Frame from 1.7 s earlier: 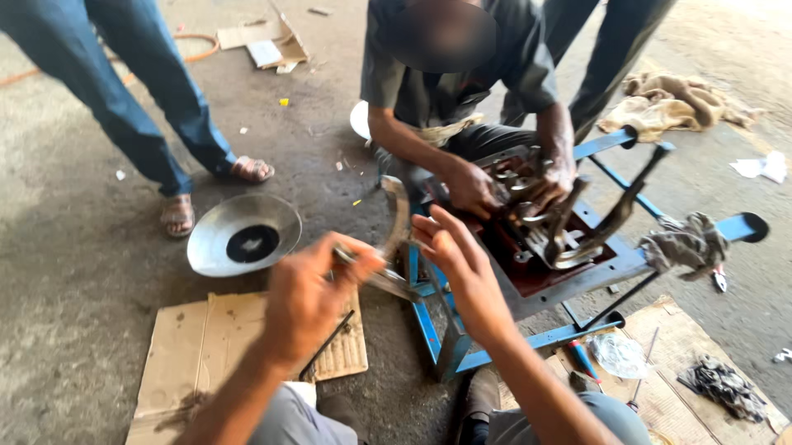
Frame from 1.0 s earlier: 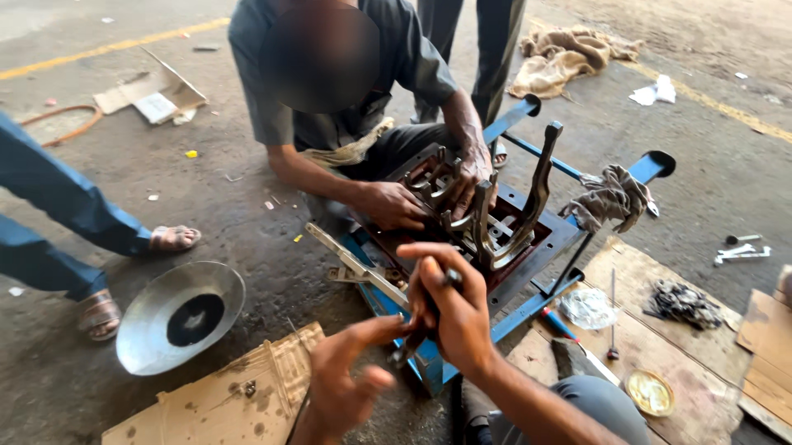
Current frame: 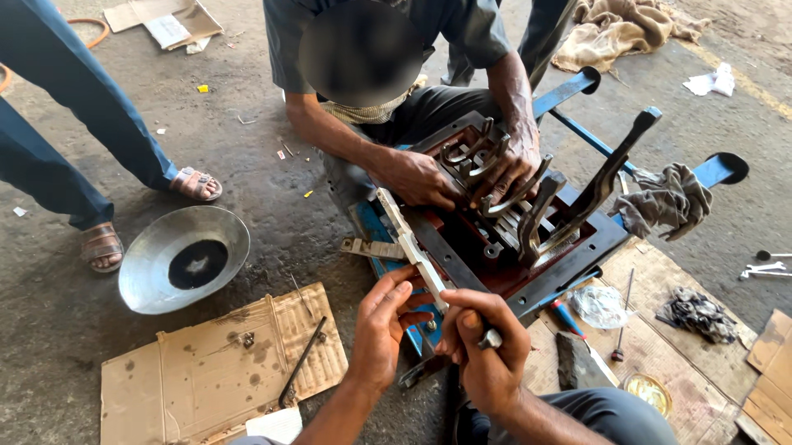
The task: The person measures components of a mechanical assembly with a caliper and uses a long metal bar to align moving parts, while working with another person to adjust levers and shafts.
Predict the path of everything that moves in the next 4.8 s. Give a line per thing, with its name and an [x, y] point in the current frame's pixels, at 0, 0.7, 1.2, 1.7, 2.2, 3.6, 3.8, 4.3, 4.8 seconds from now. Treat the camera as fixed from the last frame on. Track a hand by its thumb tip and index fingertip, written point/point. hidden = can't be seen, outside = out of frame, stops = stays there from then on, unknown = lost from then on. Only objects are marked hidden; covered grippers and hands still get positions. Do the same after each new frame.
metal shift fork with notched rail: [433, 287] [437, 287] [437, 286] [448, 293] [446, 290] [441, 264] [445, 277] [438, 234] [471, 211]
left hand: [402, 282]/[422, 268] [399, 284]/[421, 270] [398, 284]/[421, 270] [405, 286]/[427, 269] [405, 286]/[431, 267] [457, 336]/[458, 300] [448, 319]/[452, 319] [428, 309]/[429, 289] [447, 246]/[457, 238]
right hand: [469, 317]/[449, 294] [468, 315]/[447, 292] [465, 307]/[445, 285] [496, 284]/[478, 264] [484, 289]/[467, 270] [461, 260]/[448, 237] [458, 251]/[446, 231] [449, 233]/[438, 216] [499, 293]/[506, 266]

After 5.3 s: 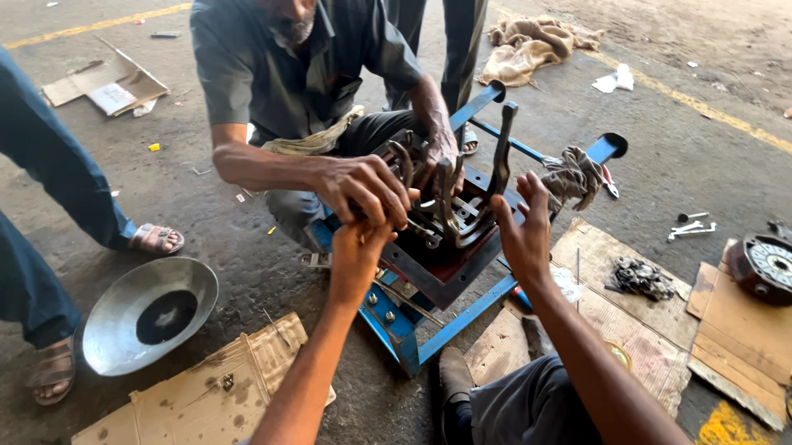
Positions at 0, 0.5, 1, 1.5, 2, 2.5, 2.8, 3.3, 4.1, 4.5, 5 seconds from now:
metal shift fork with notched rail: [403, 198] [426, 176] [426, 176] [426, 176] hidden hidden hidden hidden hidden hidden [426, 215]
left hand: [390, 219]/[395, 216] [491, 288]/[469, 254] [494, 273]/[464, 240] [491, 271]/[466, 239] [479, 274]/[474, 254] [471, 285]/[478, 273] [453, 281]/[459, 275] [441, 272]/[450, 267] [413, 221]/[372, 187] [423, 217]/[395, 186] [423, 212]/[398, 180]
right hand: [494, 199]/[530, 173] [490, 186]/[492, 186] [490, 187]/[492, 182] [490, 187]/[493, 181] [488, 186]/[491, 183] stops

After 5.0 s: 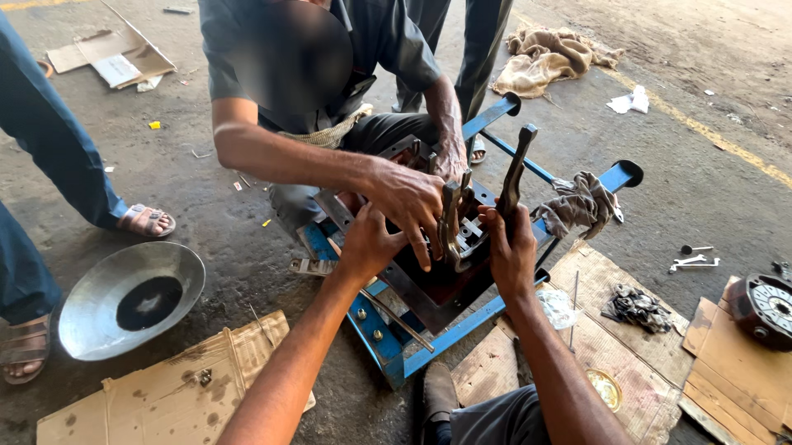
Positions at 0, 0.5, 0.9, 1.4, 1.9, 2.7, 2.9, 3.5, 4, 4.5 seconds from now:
metal shift fork with notched rail: [427, 235] [418, 238] [402, 270] [396, 276] [395, 277] [412, 254] [424, 240] [422, 217] stops
left hand: [423, 230]/[400, 193] [431, 228]/[394, 184] [430, 226]/[395, 183] [429, 227]/[394, 185] [427, 227]/[395, 182] [427, 229]/[396, 188] [428, 228]/[397, 190] [387, 221]/[380, 204] [436, 431]/[435, 419] [446, 406]/[448, 393]
right hand: [493, 211]/[494, 210] [500, 158]/[491, 150] [475, 183]/[463, 178] [470, 188]/[461, 187] [469, 198]/[462, 195] [419, 204]/[401, 167] [412, 202]/[399, 173] [413, 215]/[403, 176] stops

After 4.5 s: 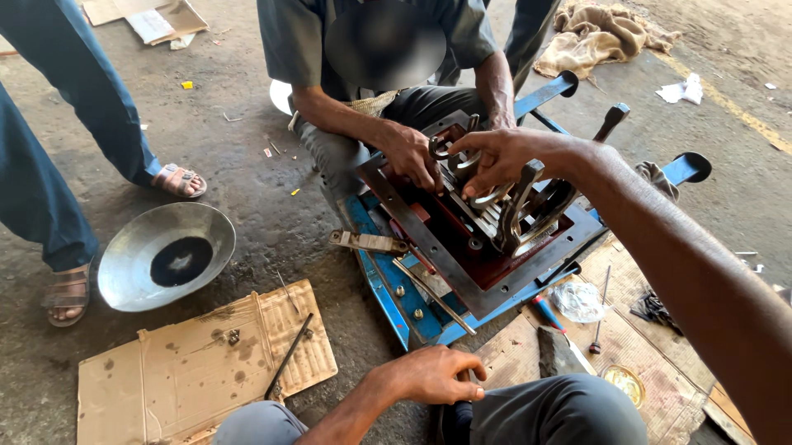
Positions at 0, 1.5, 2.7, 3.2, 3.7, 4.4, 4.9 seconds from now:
left hand: [479, 395]/[478, 381] [483, 379]/[484, 371] [481, 382]/[483, 368] [480, 382]/[483, 366] [480, 384]/[483, 368] [484, 383]/[486, 368] [451, 266]/[460, 266]

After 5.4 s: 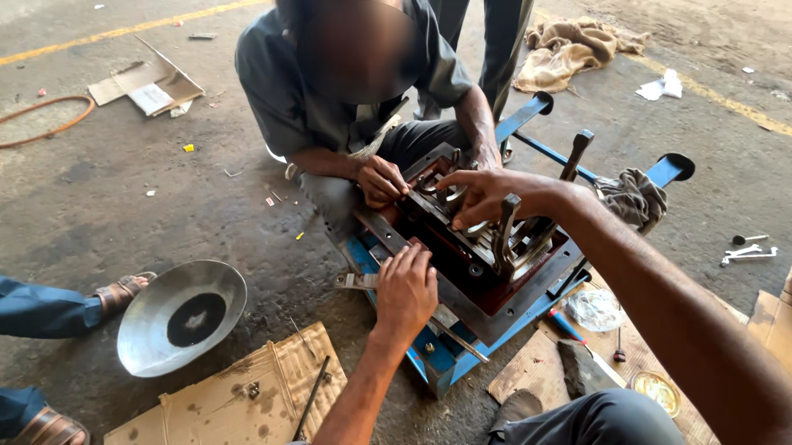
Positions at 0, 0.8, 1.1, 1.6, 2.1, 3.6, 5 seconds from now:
left hand: [431, 268]/[426, 249] [472, 275]/[472, 243] [481, 279]/[483, 252] [485, 279]/[484, 256] [483, 277]/[480, 250] [484, 277]/[481, 255] [485, 279]/[482, 257]

